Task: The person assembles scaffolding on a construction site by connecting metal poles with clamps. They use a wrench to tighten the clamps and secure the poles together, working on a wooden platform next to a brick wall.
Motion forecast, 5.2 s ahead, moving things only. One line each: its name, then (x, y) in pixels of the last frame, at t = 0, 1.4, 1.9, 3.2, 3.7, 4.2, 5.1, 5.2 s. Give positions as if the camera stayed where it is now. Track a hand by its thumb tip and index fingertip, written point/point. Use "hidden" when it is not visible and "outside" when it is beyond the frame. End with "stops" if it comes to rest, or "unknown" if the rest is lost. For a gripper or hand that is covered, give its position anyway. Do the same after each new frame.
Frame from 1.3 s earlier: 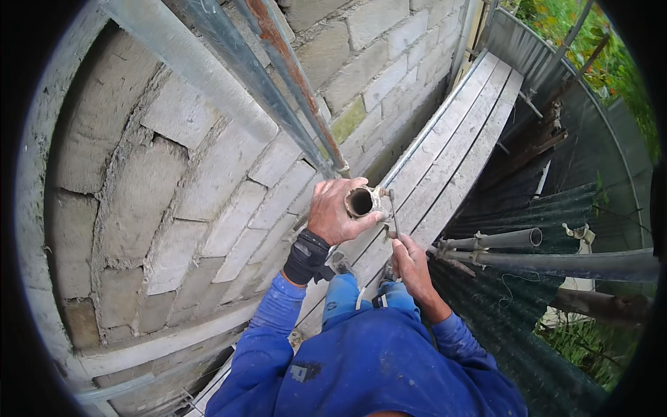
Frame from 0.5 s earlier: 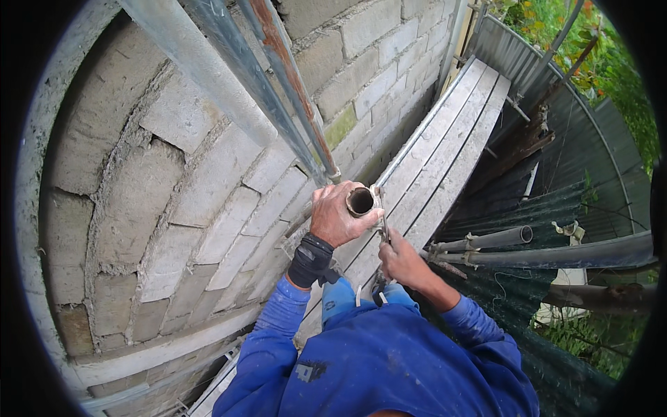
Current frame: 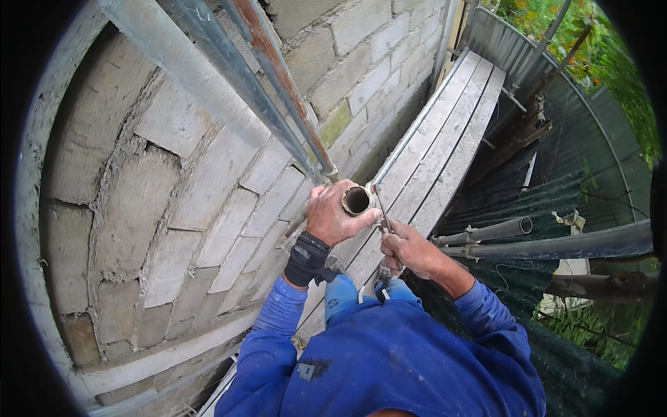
cement-crusted steel scaffold pole: (356, 201) (390, 239) (384, 216) (388, 230) (394, 225) (412, 203) (402, 240) (402, 240)
steel combination wrench: (382, 213) (410, 216) (409, 183) hidden (419, 190) (439, 185) (436, 257) (436, 256)
brass-coloured scaffold clamp: (371, 194) (402, 232) (391, 203) (398, 220) (404, 212) (407, 221) (414, 239) (414, 240)
left hand: (376, 216)/(360, 197) (409, 260)/(397, 238) (396, 227)/(383, 212) (406, 252)/(399, 228) (405, 241)/(399, 219) (421, 216)/(411, 198) (406, 279)/(405, 244) (406, 280)/(405, 243)
right hand: (385, 240)/(378, 237) (402, 190)/(396, 177) (429, 157)/(432, 154) (399, 241)/(402, 233) (425, 164)/(425, 161) (460, 178)/(463, 177) (444, 288)/(443, 291) (445, 287)/(443, 289)

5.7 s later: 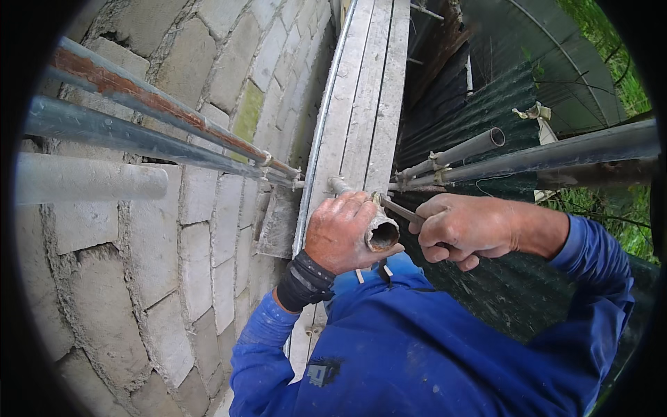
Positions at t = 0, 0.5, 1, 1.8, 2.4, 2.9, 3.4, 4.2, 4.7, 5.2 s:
cement-crusted steel scaffold pole: (373, 222) (353, 194) (349, 199) (355, 181) (384, 217) (363, 210) (349, 233) (358, 168) (350, 188) (327, 185)
steel combination wrench: (409, 215) (368, 171) (345, 148) (363, 153) (422, 224) (387, 246) (362, 260) (363, 161) (346, 155) (370, 182)
brass-coloured scaffold clamp: (376, 201) (349, 170) (353, 182) (346, 163) hidden hidden hidden (365, 157) (349, 164) (336, 178)
left hand: (396, 253)/(374, 212) (371, 211)/(345, 183) (369, 219)/(348, 191) (374, 191)/(345, 172) (403, 234)/(387, 204) (377, 237)/(360, 193) (361, 254)/(348, 214) (383, 196)/(366, 164) (368, 199)/(346, 171) (352, 193)/(324, 167)
right hand: (429, 247)/(419, 246) (386, 240)/(386, 220) (329, 114)/(319, 108) (392, 146)/(405, 136) (436, 233)/(452, 240) (387, 269)/(399, 268) (353, 254)/(354, 244) (350, 140)/(340, 127) (344, 143)/(341, 137) (354, 181)/(346, 185)

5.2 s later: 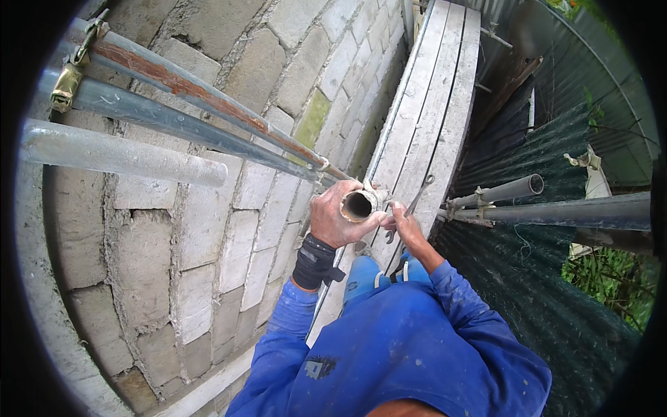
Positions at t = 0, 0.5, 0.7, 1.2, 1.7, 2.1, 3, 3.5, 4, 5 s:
cement-crusted steel scaffold pole: (363, 204) (367, 202) (352, 195) (321, 204) (297, 251) (294, 273) (297, 292) (300, 290) (298, 293) (299, 284)
steel combination wrench: (412, 206) (414, 188) (401, 178) (350, 204) (288, 269) (276, 311) (228, 283) (259, 291) (275, 296) (289, 313)
brass-coloured scaffold clamp: (377, 198) (382, 194) (367, 193) (306, 207) (284, 266) (278, 294) (279, 311) (282, 308) (281, 312) (287, 306)
left hand: (383, 216)/(363, 188) (374, 218)/(360, 177) (361, 212)/(346, 177) (307, 221)/(295, 212) (291, 268)/(288, 264) (291, 294)/(291, 287) (296, 309)/(288, 300) (299, 310)/(297, 304) (298, 312)/(297, 306) (295, 304)/(298, 301)
right hand: (396, 203)/(389, 205) (390, 189)/(372, 182) (377, 182)/(361, 180) (360, 227)/(352, 222) (310, 246)/(301, 235) (283, 303)/(280, 295) (246, 302)/(246, 296) (264, 303)/(264, 297) (278, 298)/(283, 294) (290, 305)/(289, 301)

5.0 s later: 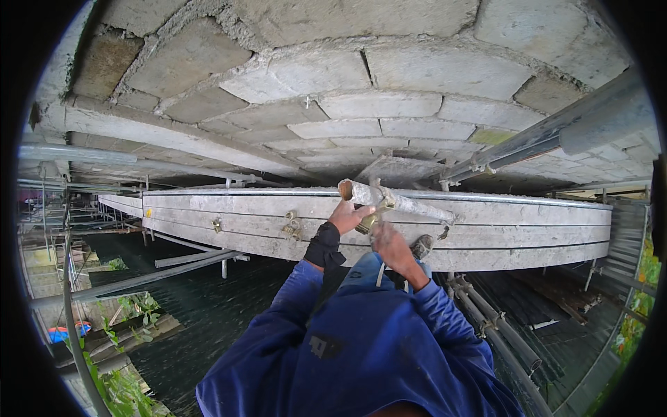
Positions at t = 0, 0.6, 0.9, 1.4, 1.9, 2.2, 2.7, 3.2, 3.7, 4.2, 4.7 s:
cement-crusted steel scaffold pole: (396, 202) (400, 196) (412, 196) (422, 210) (440, 216) (431, 213) (456, 215) (460, 227) (441, 235) (449, 230) (572, 249)
steel combination wrench: (379, 219) (443, 184) (420, 195) (450, 212) (460, 206) (463, 206) (473, 208) (468, 207) (456, 214) (488, 253) (457, 247)
brass-coloured scaffold clamp: (375, 206) (389, 203) (394, 201) (399, 208) (411, 211) (394, 208) (303, 207) (310, 260) (314, 232) stops
left hand: (373, 210)/(368, 205) (388, 203)/(382, 205) (394, 200)/(389, 203) (412, 228)/(407, 210) (425, 233)/(425, 215) (416, 237)/(421, 192) (308, 231)/(294, 215) (304, 264)/(296, 267) (379, 250)/(374, 233) (452, 242)/(450, 221) (573, 262)/(580, 206)
right hand: (395, 220)/(392, 212) (423, 213)/(415, 211) (414, 221)/(410, 219) (437, 215)/(437, 211) (449, 212)/(441, 208) (453, 211)/(450, 206) (465, 210)/(455, 208) (460, 216)/(452, 215) (445, 221)/(437, 219) (473, 252)/(469, 253) (451, 245)/(443, 245)

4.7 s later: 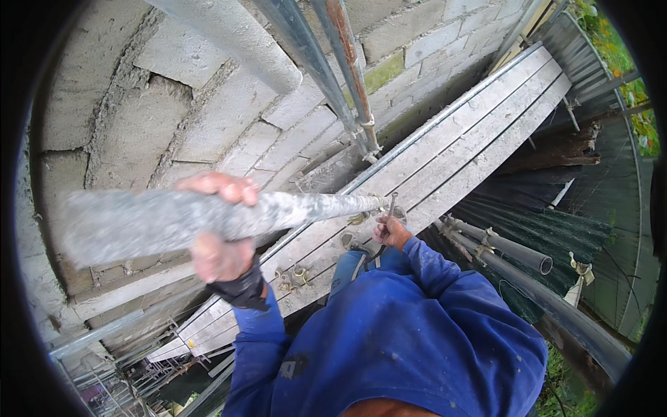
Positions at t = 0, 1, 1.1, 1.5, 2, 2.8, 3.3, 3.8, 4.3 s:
cement-crusted steel scaffold pole: (273, 212) (387, 176) (397, 176) (389, 183) (368, 206) (370, 216) (377, 212) (376, 214) (365, 216)
steel combination wrench: (391, 211) (452, 156) (465, 162) (448, 165) hidden (531, 136) (461, 132) (460, 118) (491, 101)
left hand: (218, 251)/(209, 192) (260, 282)/(271, 284) (269, 277)/(270, 282) (370, 242)/(367, 215) (366, 240)/(359, 223) (370, 251)/(357, 235) (372, 249)/(357, 227) (363, 258)/(351, 233) (359, 257)/(346, 235)
right hand: (384, 213)/(376, 220) (433, 164)/(416, 154) (443, 167)/(425, 156) (423, 181)/(410, 169) unknown

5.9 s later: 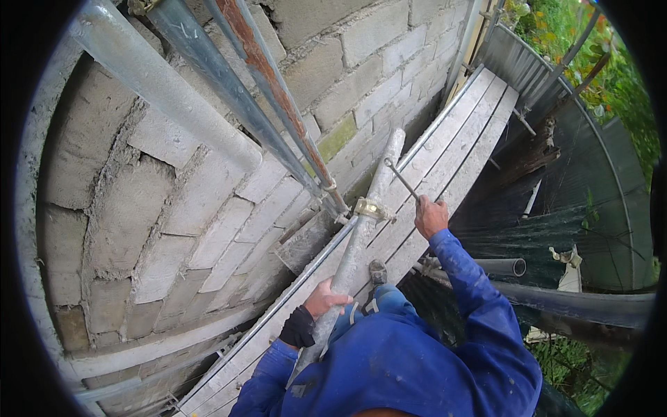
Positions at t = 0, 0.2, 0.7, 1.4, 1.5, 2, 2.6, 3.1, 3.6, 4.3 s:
cement-crusted steel scaffold pole: (351, 259) (348, 258) (343, 260) (334, 266) (332, 264) (340, 260) (338, 267) (340, 265) (349, 264) (348, 266)
steel combination wrench: (403, 181) (452, 176) (400, 175) (424, 126) (485, 123) (496, 152) (449, 127) (491, 100) (424, 165) (428, 155)
left hand: (349, 300)/(347, 283) (350, 299)/(348, 286) (346, 299)/(343, 288) (340, 300)/(335, 287) (336, 301)/(335, 289) (327, 309)/(331, 289) (327, 314)/(332, 290) (329, 317)/(331, 296) (331, 319)/(340, 305) (337, 313)/(343, 294)
right hand: (419, 201)/(420, 195) (418, 187)/(418, 180) (406, 192)/(408, 191) (425, 166)/(420, 161) (445, 152)/(433, 143) (425, 155)/(425, 151) (443, 150)/(444, 152) (457, 124)/(453, 122) (435, 171)/(438, 170) (421, 178)/(424, 176)

